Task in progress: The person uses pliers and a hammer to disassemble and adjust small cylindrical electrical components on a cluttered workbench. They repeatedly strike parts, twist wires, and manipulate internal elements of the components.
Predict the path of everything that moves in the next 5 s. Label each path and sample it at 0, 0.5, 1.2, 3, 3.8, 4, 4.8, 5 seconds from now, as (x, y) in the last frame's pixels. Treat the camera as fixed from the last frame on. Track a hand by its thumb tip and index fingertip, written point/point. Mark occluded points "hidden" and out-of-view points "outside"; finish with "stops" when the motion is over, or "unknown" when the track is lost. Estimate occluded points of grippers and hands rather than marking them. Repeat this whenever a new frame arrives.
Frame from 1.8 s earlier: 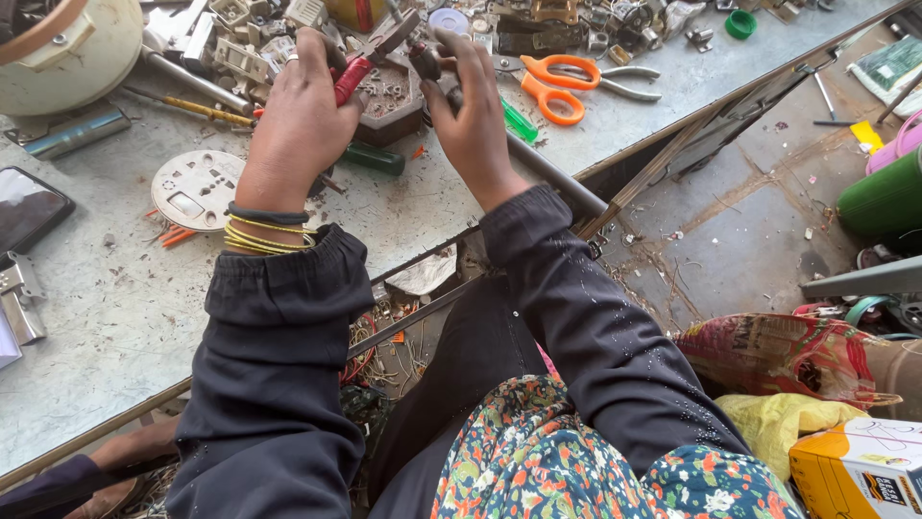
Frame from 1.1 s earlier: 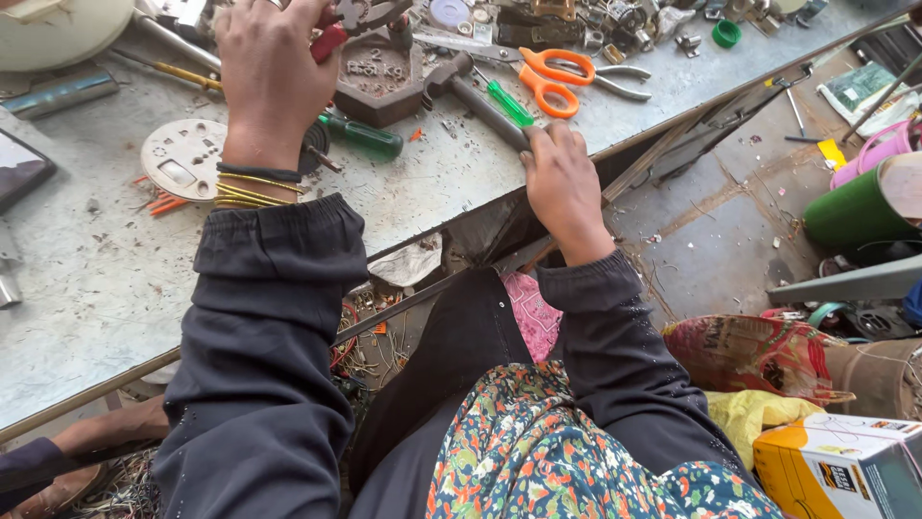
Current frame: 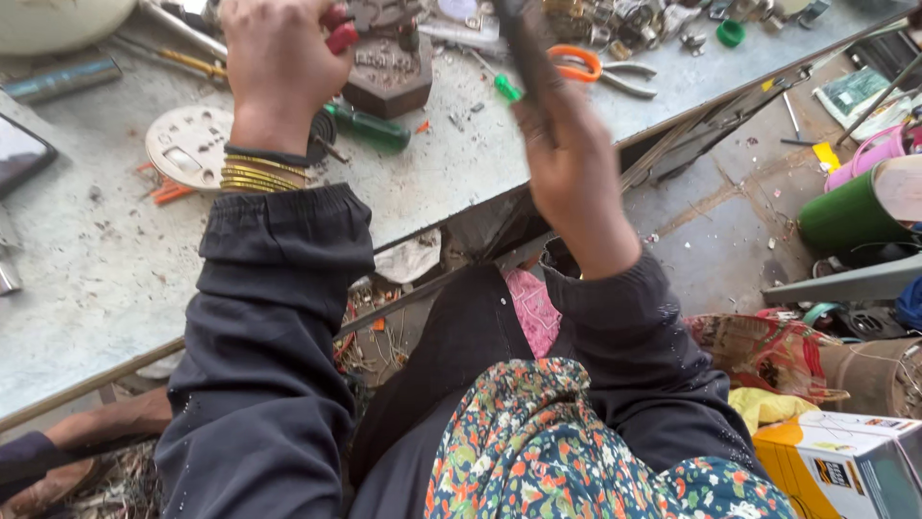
red-handled pliers: (346, 26) (343, 33) (344, 33) (331, 27) (320, 21) (318, 20) (377, 46) (420, 75)
dark metal claw hammer: (527, 52) (531, 56) (527, 51) (552, 56) (516, 81) (519, 87) (522, 102) (540, 117)
small cylindrical motor rotor with shaft and copper windings: (408, 32) (409, 32) (409, 31) hidden hidden hidden (448, 9) (480, 27)
left hand: (342, 35)/(332, 30) (334, 39)/(319, 32) (332, 39)/(326, 30) (316, 28)/(310, 29) unknown
right hand: (516, 105)/(534, 31) (517, 108)/(534, 48) (510, 105)/(525, 46) (533, 104)/(552, 50) (508, 137)/(521, 84) (523, 142)/(532, 83) (516, 136)/(534, 80) (526, 131)/(571, 59)

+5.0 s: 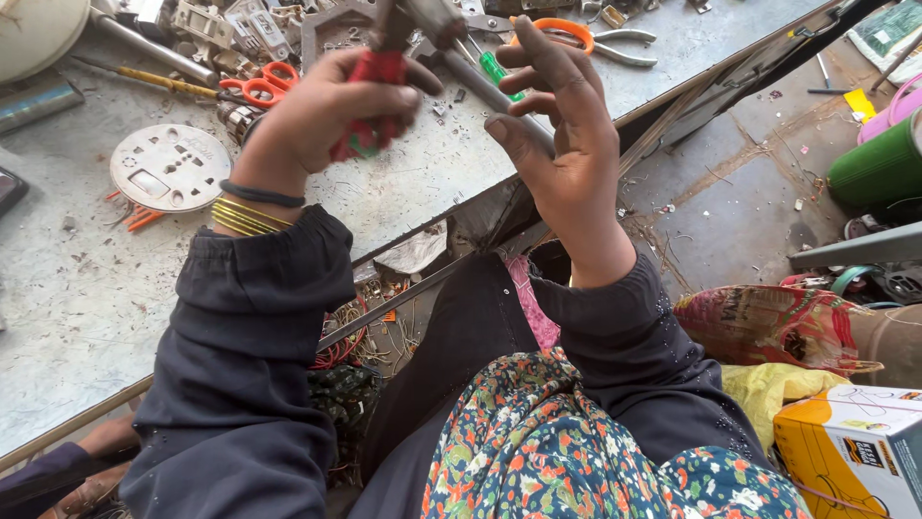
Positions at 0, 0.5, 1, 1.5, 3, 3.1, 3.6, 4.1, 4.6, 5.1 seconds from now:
red-handled pliers: (379, 75) (470, 129) (483, 134) (498, 147) (499, 178) (500, 173) (495, 163) (534, 253) (610, 322) (618, 336)
small cylindrical motor rotor with shaft and copper windings: (436, 19) (534, 87) (560, 106) (569, 126) (563, 189) (563, 184) (563, 176) (594, 274) (669, 353) (696, 388)
left hand: (409, 102)/(428, 88) (491, 153)/(489, 158) (507, 165)/(499, 138) (507, 177)/(494, 136) (486, 189)/(492, 168) (486, 182)/(490, 162) (483, 169)/(490, 149) (543, 261)/(571, 215) (603, 335)/(636, 274) (617, 329)/(644, 288)
right hand: (488, 127)/(526, 46) (549, 124)/(566, 102) (580, 138)/(608, 104) (570, 147)/(586, 120) (525, 210)/(522, 195) (524, 189)/(520, 168) (531, 168)/(532, 139) (573, 280)/(581, 250) (649, 362)/(664, 316) (672, 390)/(695, 318)

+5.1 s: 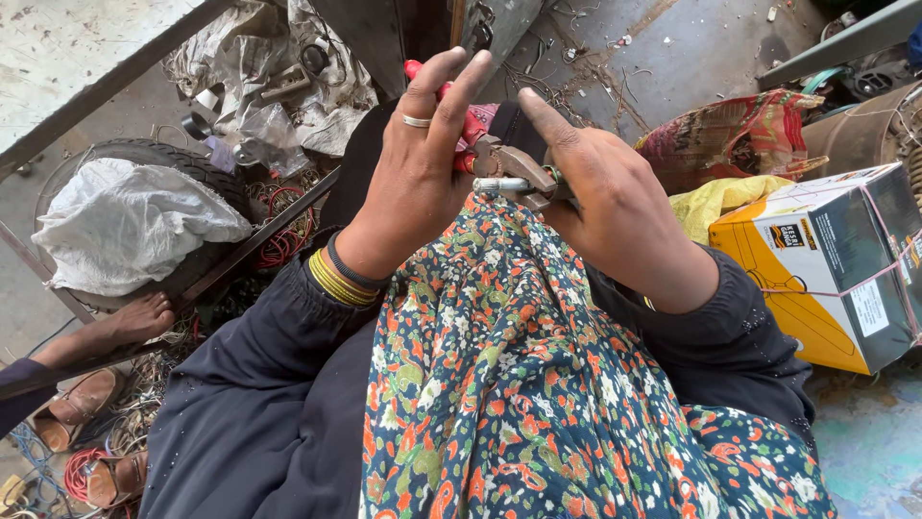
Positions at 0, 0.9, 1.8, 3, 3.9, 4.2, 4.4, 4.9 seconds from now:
red-handled pliers: (473, 148) (480, 172) (442, 165) (474, 185) (486, 187) (495, 216) (497, 218) (467, 178)
small cylindrical motor rotor with shaft and copper windings: (550, 186) (548, 173) (500, 162) (511, 128) (522, 124) (606, 94) (668, 72) (571, 140)
left hand: (480, 145)/(479, 70) (499, 183)/(490, 147) (452, 169)/(437, 155) (494, 204)/(499, 212) (497, 193)/(535, 178) (516, 236)/(538, 213) (515, 243)/(538, 220) (509, 225)/(515, 178)
right hand: (536, 200)/(529, 90) (518, 202)/(530, 130) (478, 187)/(482, 153) (526, 171)/(531, 106) (536, 143)/(540, 104) (634, 103)/(624, 68) (712, 62)/(673, 55) (596, 147)/(582, 116)

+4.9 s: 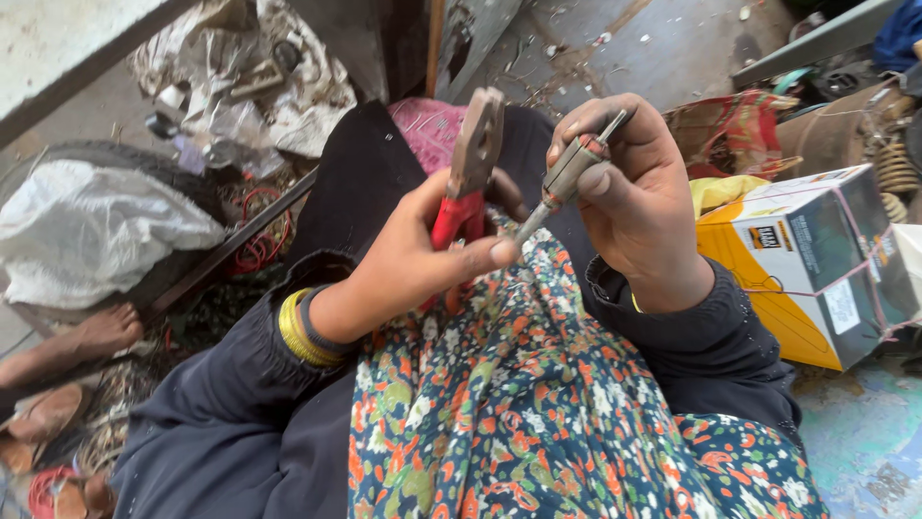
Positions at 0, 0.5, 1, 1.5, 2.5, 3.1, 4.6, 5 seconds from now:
red-handled pliers: (462, 202) (446, 182) (453, 186) (477, 216) (463, 218) (460, 216) (456, 211) (446, 209)
small cylindrical motor rotor with shaft and copper windings: (573, 167) (521, 179) (530, 167) (559, 158) (556, 172) (546, 191) (526, 209) (521, 202)
left hand: (508, 253)/(512, 202) (498, 216)/(486, 177) (496, 215)/(493, 183) (523, 267)/(527, 209) (489, 246)/(515, 226) (494, 240)/(511, 219) (491, 228)/(505, 192) (487, 219)/(497, 189)
right hand: (601, 177)/(583, 140) (537, 179)/(532, 149) (558, 157)/(536, 133) (600, 141)/(560, 136) (605, 150)/(552, 156) (542, 225)/(547, 154) (535, 238)/(541, 171) (528, 235)/(586, 190)

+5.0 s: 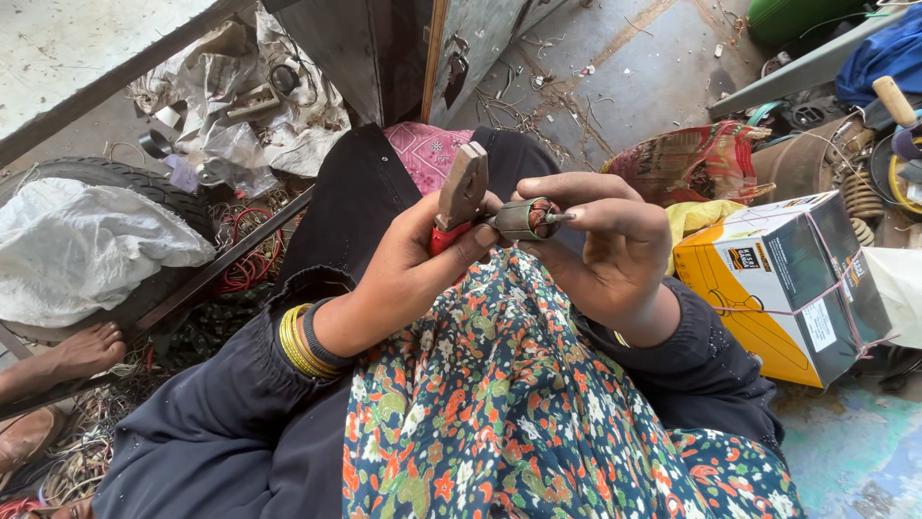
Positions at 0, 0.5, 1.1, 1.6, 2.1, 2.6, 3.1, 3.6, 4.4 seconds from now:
red-handled pliers: (451, 226) (439, 219) (435, 220) (434, 219) (419, 226) (426, 231) (455, 229) (441, 218) (447, 235)
small cylindrical motor rotor with shaft and copper windings: (521, 219) (524, 215) (525, 212) (520, 212) (517, 209) (524, 208) (519, 190) (512, 172) (521, 206)
left hand: (490, 236)/(499, 208) (486, 231)/(490, 203) (484, 225)/(485, 200) (484, 226)/(481, 202) (475, 219)/(471, 200) (486, 222)/(481, 201) (501, 236)/(495, 218) (490, 231)/(491, 208) (499, 242)/(487, 210)
right hand: (529, 250)/(583, 207) (532, 243)/(575, 206) (538, 239)/(577, 201) (539, 236)/(572, 218) (537, 219)/(563, 199) (542, 216)/(563, 208) (535, 195)/(549, 172) (532, 185)/(543, 173) (527, 201)/(543, 193)

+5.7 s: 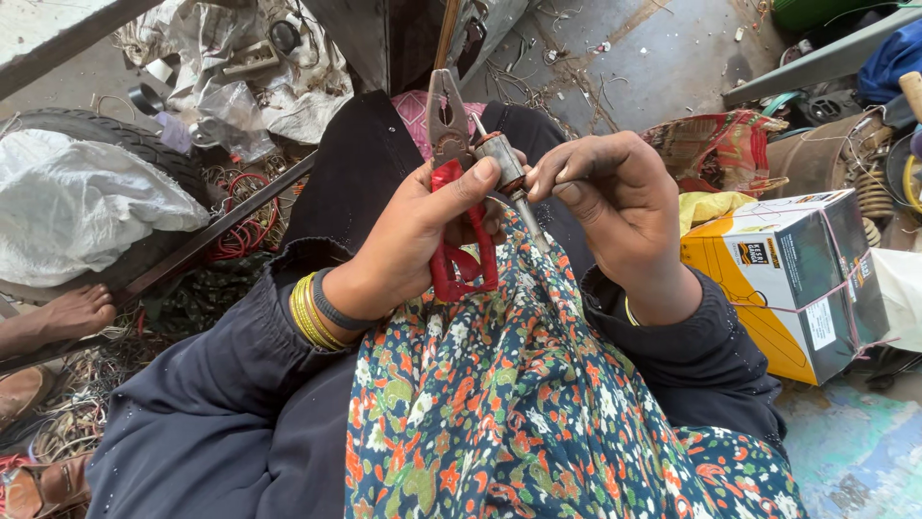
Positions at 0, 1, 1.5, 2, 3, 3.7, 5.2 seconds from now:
red-handled pliers: (452, 185) (449, 180) (469, 206) (429, 206) (466, 224) (493, 238) (473, 237)
small cylindrical motor rotor with shaft and copper windings: (500, 164) (493, 174) (515, 204) (483, 207) (525, 218) (547, 222) (539, 236)
left hand: (483, 164)/(507, 170) (487, 196)/(505, 158) (507, 238)/(528, 186) (490, 242)/(498, 180) (518, 236)/(514, 186) (522, 236)/(549, 193) (524, 261)/(558, 213)
right hand: (562, 187)/(573, 174) (549, 194)/(560, 179) (536, 217)/(548, 202) (602, 228)/(633, 167) (535, 236)/(562, 205) (567, 228)/(572, 208) (555, 253)/(575, 224)

